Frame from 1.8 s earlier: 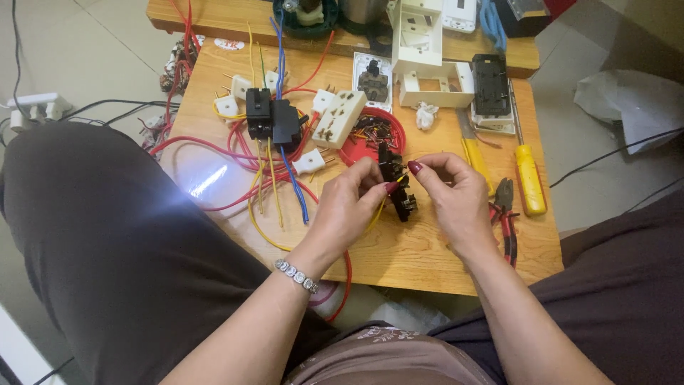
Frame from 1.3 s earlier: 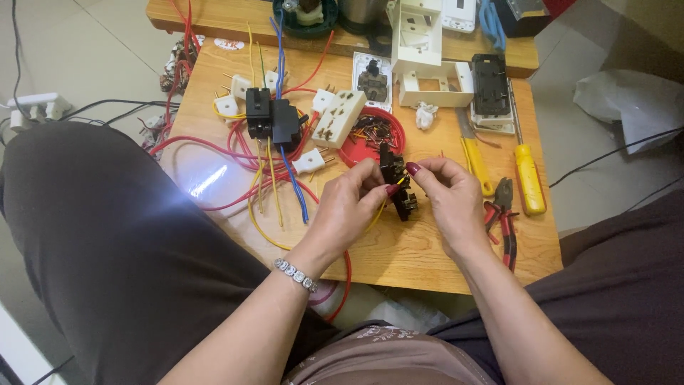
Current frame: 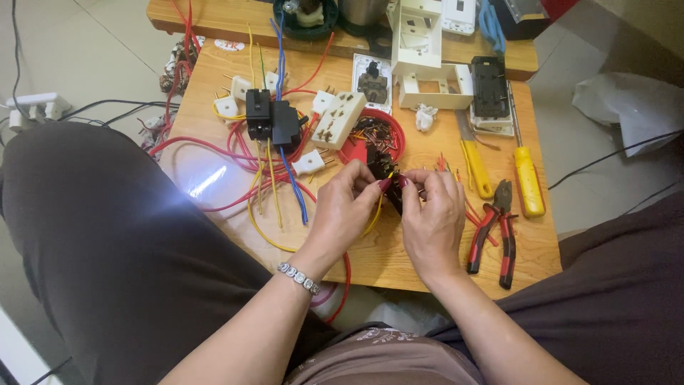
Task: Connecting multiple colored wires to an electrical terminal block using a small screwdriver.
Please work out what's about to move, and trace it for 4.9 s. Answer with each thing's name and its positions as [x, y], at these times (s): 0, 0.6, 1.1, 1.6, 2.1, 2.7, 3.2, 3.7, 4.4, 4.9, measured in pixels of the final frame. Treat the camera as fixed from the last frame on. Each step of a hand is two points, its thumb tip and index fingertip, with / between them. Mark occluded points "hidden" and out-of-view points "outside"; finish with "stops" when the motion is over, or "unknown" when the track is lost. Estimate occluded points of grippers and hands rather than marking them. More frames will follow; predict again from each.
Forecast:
black socket terminal block: [387, 176] [385, 176] [387, 178] [384, 179] [395, 178] [400, 169] [397, 172] stops
left hand: [379, 187]/[376, 188] [379, 184]/[378, 184] [383, 186]/[379, 183] [371, 180]/[369, 178] [374, 172]/[376, 169] [375, 171]/[380, 157] stops
right hand: [405, 182]/[404, 180] [401, 180]/[403, 178] [405, 180]/[407, 176] [404, 170]/[401, 165] [416, 156]/[406, 169] [407, 158]/[415, 153] [401, 162]/[410, 154] [398, 165]/[408, 159] [403, 162]/[410, 161] [404, 160]/[410, 161]

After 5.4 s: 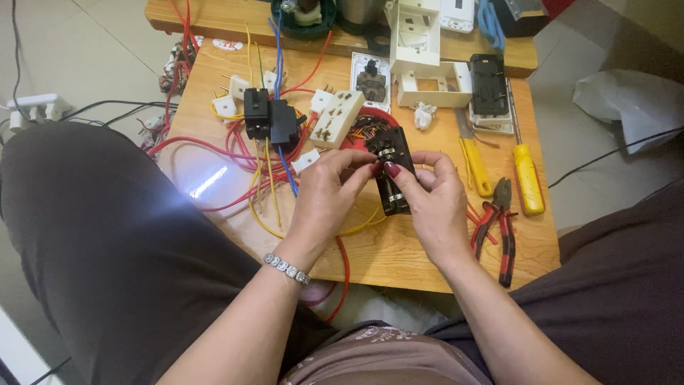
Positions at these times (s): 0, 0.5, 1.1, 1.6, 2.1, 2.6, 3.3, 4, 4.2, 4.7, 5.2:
left hand: [371, 171]/[376, 158] [369, 174]/[379, 158] [371, 172]/[377, 155] [369, 171]/[377, 155] [372, 167]/[374, 154] [371, 165]/[370, 156] [367, 161]/[369, 159] [369, 157]/[371, 144] [369, 156]/[374, 144] [369, 157]/[375, 151] [374, 165]/[374, 152]
right hand: [393, 168]/[409, 158] [396, 166]/[409, 159] [394, 164]/[409, 158] [400, 161]/[408, 157] [399, 161]/[407, 161] [396, 159]/[401, 162] [399, 160]/[398, 164] [403, 154]/[397, 158] [404, 156]/[398, 159] [407, 157]/[399, 162] [395, 162]/[406, 155]

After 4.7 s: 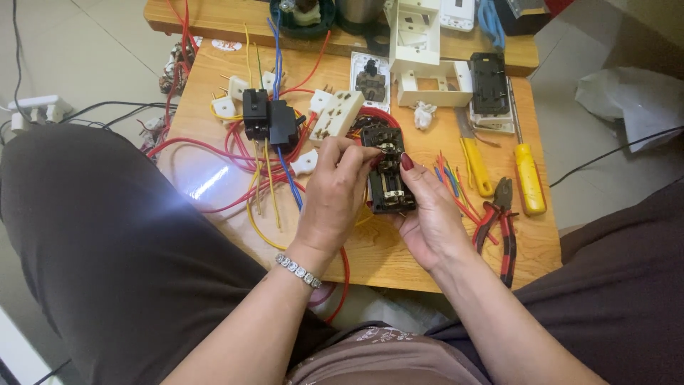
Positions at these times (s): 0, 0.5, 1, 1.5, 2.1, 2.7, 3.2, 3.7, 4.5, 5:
left hand: [369, 159]/[375, 153] [374, 167]/[374, 154] [371, 169]/[377, 156] [371, 173]/[379, 157] [369, 171]/[376, 154] [371, 168]/[377, 153] [372, 172]/[380, 152] [368, 163]/[380, 153] stops
right hand: [407, 158]/[400, 163] [395, 164]/[406, 157] [388, 169]/[406, 160] [391, 167]/[406, 160] [394, 164]/[407, 158] stops

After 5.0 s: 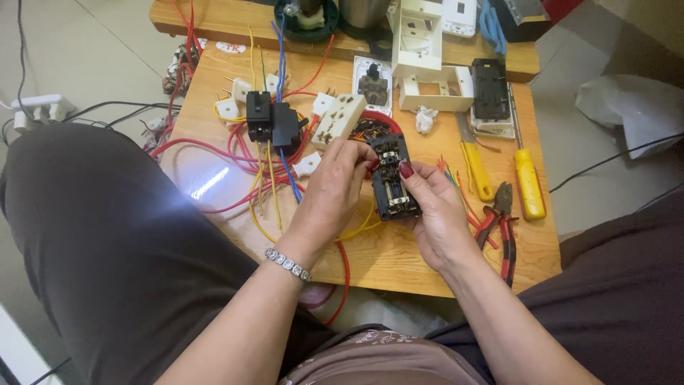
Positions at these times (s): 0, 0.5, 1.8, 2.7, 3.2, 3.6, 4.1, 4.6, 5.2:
black socket terminal block: [393, 176] [391, 176] [389, 176] [381, 179] [382, 179] [379, 179] [347, 170] [340, 169] [350, 168]
yellow wire: [368, 219] [367, 220] [363, 219] [360, 225] [361, 225] [359, 225] [336, 218] hidden hidden
small orange screwdriver: hidden hidden hidden hidden hidden hidden [430, 187] [408, 201] [394, 190]
left hand: [366, 164]/[375, 160] [362, 164]/[372, 160] [365, 158]/[371, 157] [362, 160]/[349, 160] [367, 164]/[350, 151] [364, 168]/[348, 149] [340, 154]/[344, 149] [334, 161]/[334, 148] [346, 160]/[347, 145]
right hand: [402, 164]/[403, 165] [396, 168]/[403, 163] [400, 164]/[401, 164] [388, 167]/[392, 169] [388, 167]/[394, 167] [383, 169]/[388, 166] [419, 190]/[430, 179] [409, 197]/[407, 176] [401, 199]/[383, 180]

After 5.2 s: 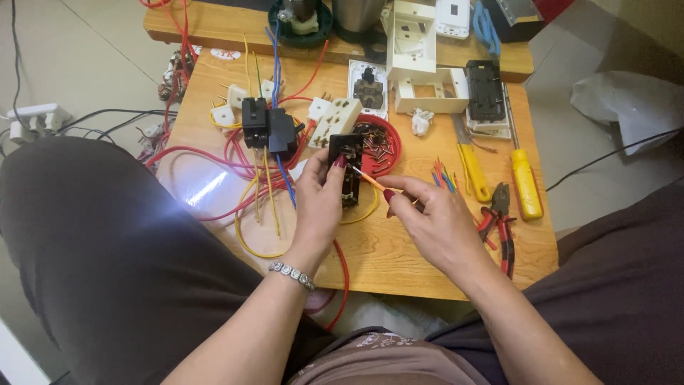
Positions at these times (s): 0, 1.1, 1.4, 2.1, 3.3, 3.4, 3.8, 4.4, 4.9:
black socket terminal block: [345, 171] [349, 167] [349, 166] [351, 161] [352, 157] stops
left hand: [340, 163]/[341, 149] [347, 164]/[348, 146] [347, 163]/[349, 146] [348, 167]/[351, 147] [350, 168]/[354, 150] stops
right hand: [396, 202]/[377, 183] [402, 207]/[390, 190] [394, 208]/[396, 186] [401, 195]/[393, 202] [395, 206]/[393, 193] [397, 195]/[392, 196] [396, 203]/[392, 192] [395, 207]/[387, 194] [395, 195]/[386, 193]

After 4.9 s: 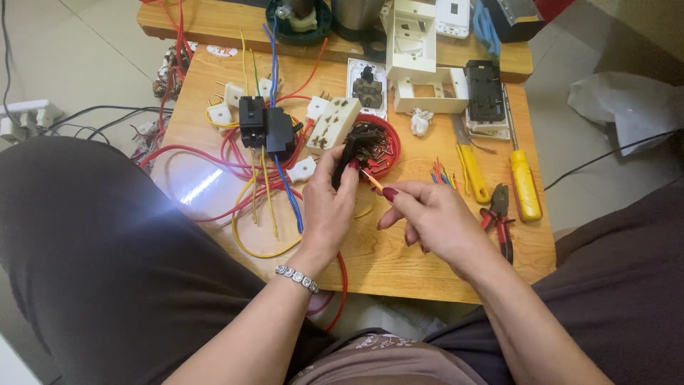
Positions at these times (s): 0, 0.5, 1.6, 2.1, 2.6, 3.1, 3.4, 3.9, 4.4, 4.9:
black socket terminal block: [352, 156] [352, 156] [345, 170] [347, 176] [341, 170] [349, 176] [351, 186] [357, 191] [360, 192] [363, 184]
yellow wire: hidden hidden hidden hidden [340, 222] [353, 225] [366, 222] [369, 229] [373, 231] [359, 229]
yellow wire: [367, 212] [367, 212] [367, 212] [367, 212] [369, 221] [370, 220] [378, 222] [384, 233] [386, 231] [366, 227]
small orange screwdriver: [394, 200] [394, 201] [425, 189] [433, 209] [427, 180] stops
left hand: [350, 170]/[355, 149] [353, 168]/[355, 149] [333, 158]/[333, 145] [329, 153]/[335, 154] [316, 151]/[322, 150] [338, 156]/[359, 165] [344, 159]/[365, 173] [351, 167]/[366, 181] [351, 167]/[362, 183] [338, 161]/[357, 171]
right hand: [393, 196]/[384, 194] [393, 183]/[387, 188] [422, 172]/[417, 167] [427, 193]/[435, 179] [383, 204]/[382, 199] [382, 182]/[376, 176] [382, 182]/[375, 181] [377, 192]/[369, 195] [383, 189]/[374, 192] [381, 194]/[387, 187]

